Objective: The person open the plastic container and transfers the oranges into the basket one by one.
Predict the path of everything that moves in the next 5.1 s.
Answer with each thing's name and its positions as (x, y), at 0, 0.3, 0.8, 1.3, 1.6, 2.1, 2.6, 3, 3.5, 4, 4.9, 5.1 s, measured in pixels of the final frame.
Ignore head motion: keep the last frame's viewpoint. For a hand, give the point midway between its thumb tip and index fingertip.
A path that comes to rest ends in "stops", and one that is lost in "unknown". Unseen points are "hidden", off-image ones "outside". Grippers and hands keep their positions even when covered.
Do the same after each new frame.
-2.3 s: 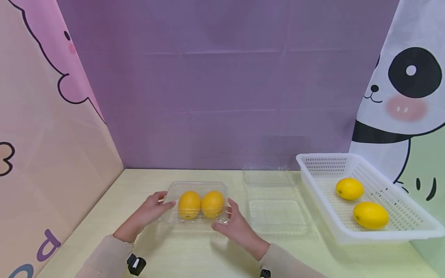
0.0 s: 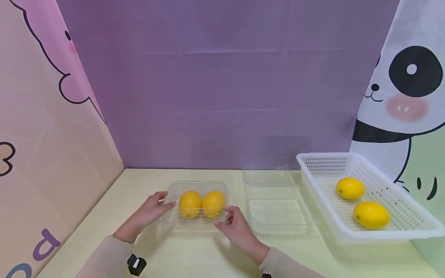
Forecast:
left hand: (168, 195) (167, 195) (166, 195) (164, 206) (163, 210) (162, 212) (161, 213) (161, 214) (160, 215) (161, 215) (166, 204) (171, 205)

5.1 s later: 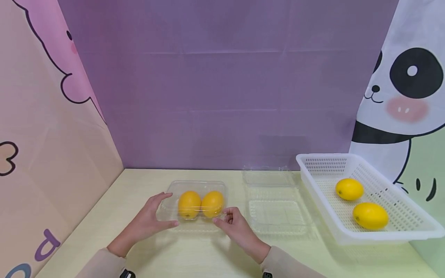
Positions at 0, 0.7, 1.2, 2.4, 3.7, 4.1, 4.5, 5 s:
clear plastic clamshell container: (195, 203) (196, 203) (196, 202) (197, 199) (198, 193) stops
left hand: (171, 205) (172, 201) (170, 188) (165, 167) (165, 155) (167, 155) (170, 161) (172, 165)

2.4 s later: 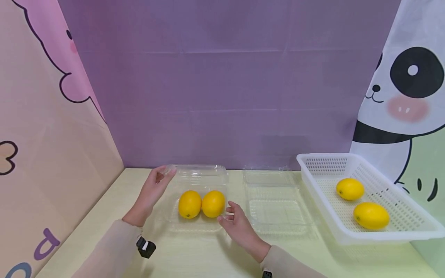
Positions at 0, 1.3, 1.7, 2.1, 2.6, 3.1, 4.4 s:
left hand: (165, 167) (165, 154) (167, 154) (170, 160) (172, 164) (172, 167) (164, 181)

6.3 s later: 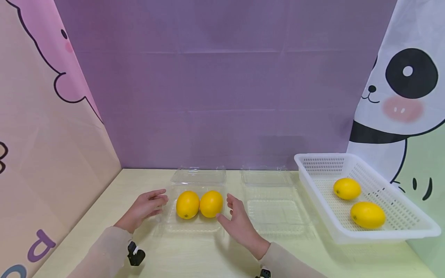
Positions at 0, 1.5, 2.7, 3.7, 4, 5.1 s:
right hand: (217, 202) (205, 194) (201, 198) (201, 200) (200, 201) (201, 196)

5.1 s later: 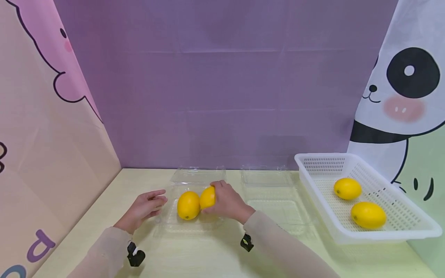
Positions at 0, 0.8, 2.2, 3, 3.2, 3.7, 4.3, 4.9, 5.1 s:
yellow-orange fruit: (209, 198) (216, 193) (245, 180) (262, 172) (267, 170) (279, 164) (291, 160) (302, 158) (305, 157)
right hand: (201, 196) (208, 191) (236, 179) (253, 170) (257, 168) (270, 163) (281, 158) (292, 156) (295, 155)

